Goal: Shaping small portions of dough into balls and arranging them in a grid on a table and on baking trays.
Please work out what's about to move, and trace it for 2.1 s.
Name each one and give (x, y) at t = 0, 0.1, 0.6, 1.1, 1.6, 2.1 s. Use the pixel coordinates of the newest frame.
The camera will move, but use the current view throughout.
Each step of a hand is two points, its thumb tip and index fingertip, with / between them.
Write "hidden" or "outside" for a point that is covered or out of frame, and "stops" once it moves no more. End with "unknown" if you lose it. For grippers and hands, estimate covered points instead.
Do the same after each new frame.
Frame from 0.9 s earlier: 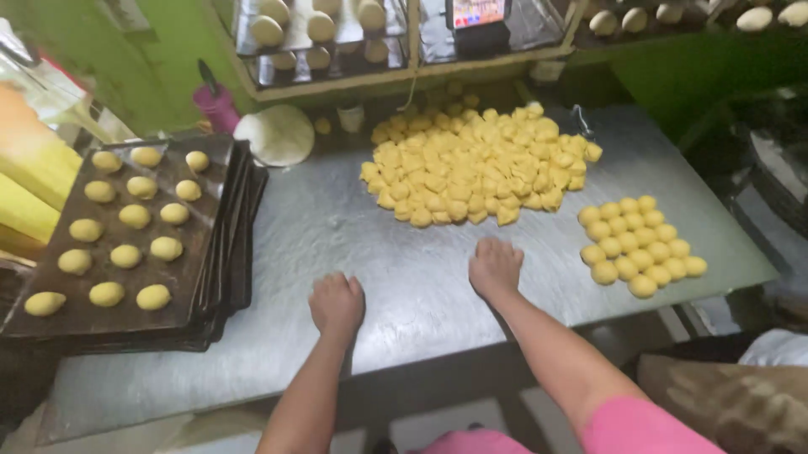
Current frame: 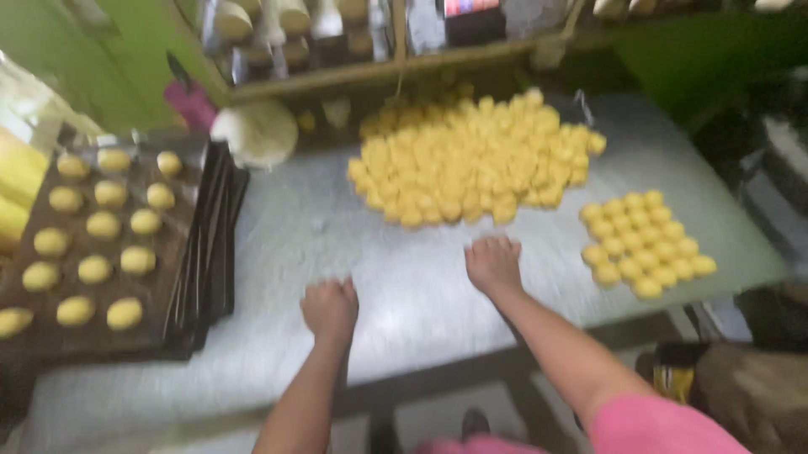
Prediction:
left hand: (345, 285)/(338, 299) (345, 280)/(337, 294) (333, 290)/(330, 301) (327, 285)/(322, 296) (351, 278)/(343, 286) (390, 305)/(388, 279)
right hand: (467, 253)/(478, 260) (459, 247)/(471, 255) (428, 257)/(438, 266) (400, 262)/(417, 263) (389, 267)/(405, 273) (384, 302)/(390, 286)

